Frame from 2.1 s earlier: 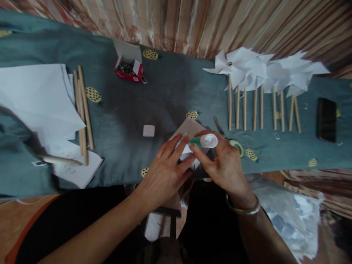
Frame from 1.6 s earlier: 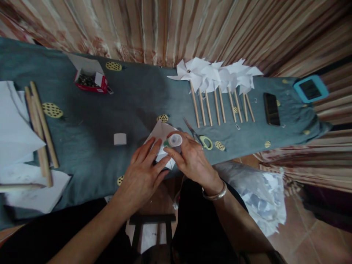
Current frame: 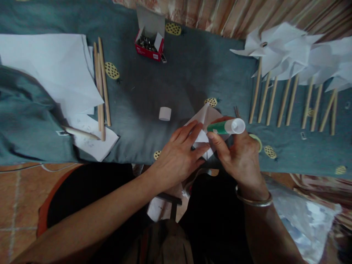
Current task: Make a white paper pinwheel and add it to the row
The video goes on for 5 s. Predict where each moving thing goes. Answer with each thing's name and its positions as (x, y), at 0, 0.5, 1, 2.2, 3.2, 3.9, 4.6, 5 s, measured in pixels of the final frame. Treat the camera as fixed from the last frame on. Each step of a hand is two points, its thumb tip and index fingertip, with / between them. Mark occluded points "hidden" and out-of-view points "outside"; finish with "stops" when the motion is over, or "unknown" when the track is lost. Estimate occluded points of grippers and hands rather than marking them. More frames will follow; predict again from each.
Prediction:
green and white glue stick: (225, 128) (227, 130) (226, 132) (221, 131) (226, 130) (224, 132) (220, 129) (249, 125)
right hand: (210, 135)/(213, 125) (213, 137)/(214, 127) (213, 139)/(215, 128) (207, 138)/(212, 128) (211, 137)/(215, 129) (211, 139)/(214, 128) (207, 135)/(211, 124) (248, 126)/(242, 125)

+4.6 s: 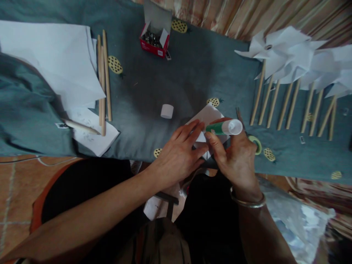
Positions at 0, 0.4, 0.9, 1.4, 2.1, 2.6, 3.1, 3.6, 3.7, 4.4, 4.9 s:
green and white glue stick: (222, 128) (249, 125) (250, 135) (253, 137) (247, 138) (243, 134) (231, 135) (223, 137) (222, 137) (169, 102) (171, 103)
white glue stick cap: (167, 111) (167, 111) (167, 111) (166, 110) (166, 109) (195, 130) (196, 133) (198, 137) (197, 138) (170, 121) (154, 110)
white pinwheel paper with diagonal cuts: (206, 130) (210, 130) (216, 131) (235, 135) (235, 135) (235, 135) (235, 135) (235, 135) (235, 135) (222, 135) (223, 132)
left hand: (202, 159)/(208, 149) (202, 159)/(210, 146) (202, 160)/(212, 139) (197, 136)/(204, 112) (173, 114)/(173, 97) (201, 139)/(200, 125) (203, 142)/(206, 127) (206, 146)/(209, 133) (205, 146)/(208, 134) (164, 111)/(160, 104) (201, 154)/(205, 149)
right hand: (209, 134)/(213, 123) (250, 126)/(244, 126) (271, 140)/(262, 128) (277, 138)/(259, 133) (258, 143)/(260, 142) (260, 139)/(250, 135) (245, 144)/(240, 135) (232, 143)/(229, 140) (229, 141)/(225, 141) (220, 154)/(213, 140) (219, 152)/(212, 141)

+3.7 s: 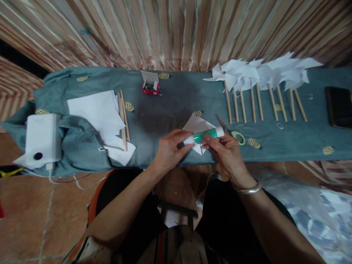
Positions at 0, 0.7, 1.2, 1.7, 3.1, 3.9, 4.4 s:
green and white glue stick: (205, 136) (166, 121) stops
white glue stick cap: (188, 140) (169, 133) (158, 128) stops
left hand: (193, 144)/(194, 136) (163, 127)/(160, 124) (195, 151)/(197, 147) (193, 150)/(197, 147) (195, 144)/(198, 142) stops
right hand: (204, 136)/(204, 137) (208, 148)/(200, 139) (209, 148)/(201, 141) (208, 149)/(202, 141) (202, 139)/(200, 141) (204, 142)/(195, 135) (203, 143)/(195, 135)

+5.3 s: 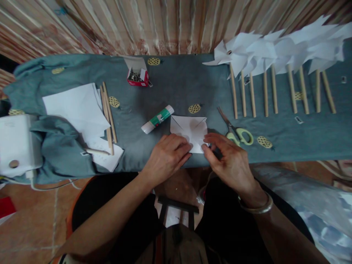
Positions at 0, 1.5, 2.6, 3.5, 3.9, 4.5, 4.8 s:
white pinwheel paper with diagonal cuts: (189, 134) (190, 134) (190, 134) (189, 132) (188, 134) (195, 142) (194, 142)
left hand: (192, 155)/(192, 148) (189, 157)/(194, 151) (191, 155)/(193, 153) (180, 146)/(182, 141) (190, 155)/(191, 149) (189, 162)/(191, 161) (189, 162)/(190, 161)
right hand: (205, 146)/(203, 141) (197, 143)/(194, 144) (196, 146)/(188, 141) (206, 140)/(200, 131) (209, 145)/(202, 140) (207, 158)/(203, 155) (205, 157)/(202, 156)

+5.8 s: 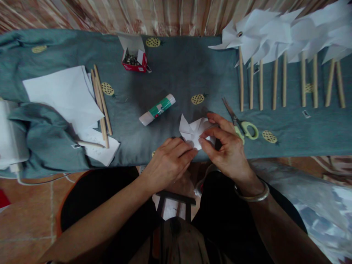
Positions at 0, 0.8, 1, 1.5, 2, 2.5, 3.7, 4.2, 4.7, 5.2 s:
left hand: (194, 159)/(197, 153) (193, 158)/(197, 154) (194, 158)/(197, 152) (193, 158)/(196, 153) (193, 157)/(195, 154) (193, 157)/(194, 154) (194, 160)/(194, 154) (192, 157)/(192, 154) (191, 160)/(191, 158) (195, 164)/(199, 157)
right hand: (202, 140)/(201, 139) (200, 140)/(199, 138) (200, 139)/(198, 138) (200, 140)/(195, 138) (203, 150)/(191, 138) (208, 142)/(195, 137) (218, 144)/(207, 139) (222, 157)/(210, 144) (216, 154)/(212, 153) (206, 146)/(202, 147)

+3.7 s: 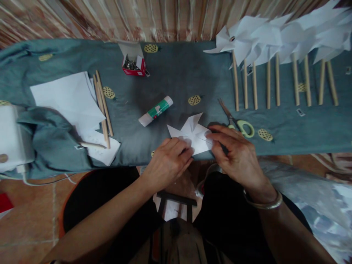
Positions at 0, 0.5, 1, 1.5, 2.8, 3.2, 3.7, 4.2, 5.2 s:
left hand: (192, 158)/(192, 153) (190, 156)/(190, 153) (189, 158)/(188, 156) (193, 162)/(196, 155) (194, 161)/(196, 156) (196, 161)/(199, 157) (196, 161)/(198, 158) (195, 159)/(198, 156) (187, 154)/(192, 151)
right hand: (214, 142)/(204, 138) (219, 155)/(206, 142) (212, 152)/(209, 151) (203, 145)/(199, 146) (200, 143)/(196, 141) (200, 143)/(196, 142) (201, 142)/(197, 141) (201, 143)/(196, 141) (200, 154)/(189, 143)

